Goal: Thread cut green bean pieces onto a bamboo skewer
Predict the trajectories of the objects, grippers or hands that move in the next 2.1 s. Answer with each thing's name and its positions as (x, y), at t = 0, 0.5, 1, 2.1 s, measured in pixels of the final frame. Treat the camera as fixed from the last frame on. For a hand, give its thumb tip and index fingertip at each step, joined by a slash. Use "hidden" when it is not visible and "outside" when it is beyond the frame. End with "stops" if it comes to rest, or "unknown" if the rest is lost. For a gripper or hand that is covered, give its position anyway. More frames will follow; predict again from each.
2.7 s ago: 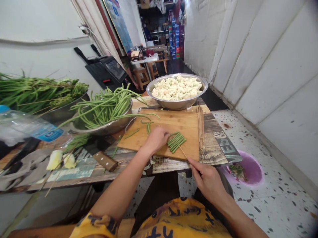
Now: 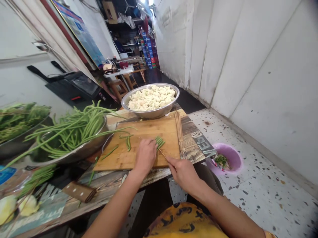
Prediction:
bamboo skewer: (163, 154) (161, 154) (163, 155) (161, 163)
row of cut green bean pieces: (158, 143) (158, 143) (160, 142) (149, 144)
left hand: (156, 144)/(158, 143) (157, 144)/(159, 144) (161, 151)/(163, 143) (144, 150)/(146, 147)
right hand: (170, 164)/(165, 160) (170, 168)/(165, 161) (168, 165)/(165, 160) (169, 183)/(167, 177)

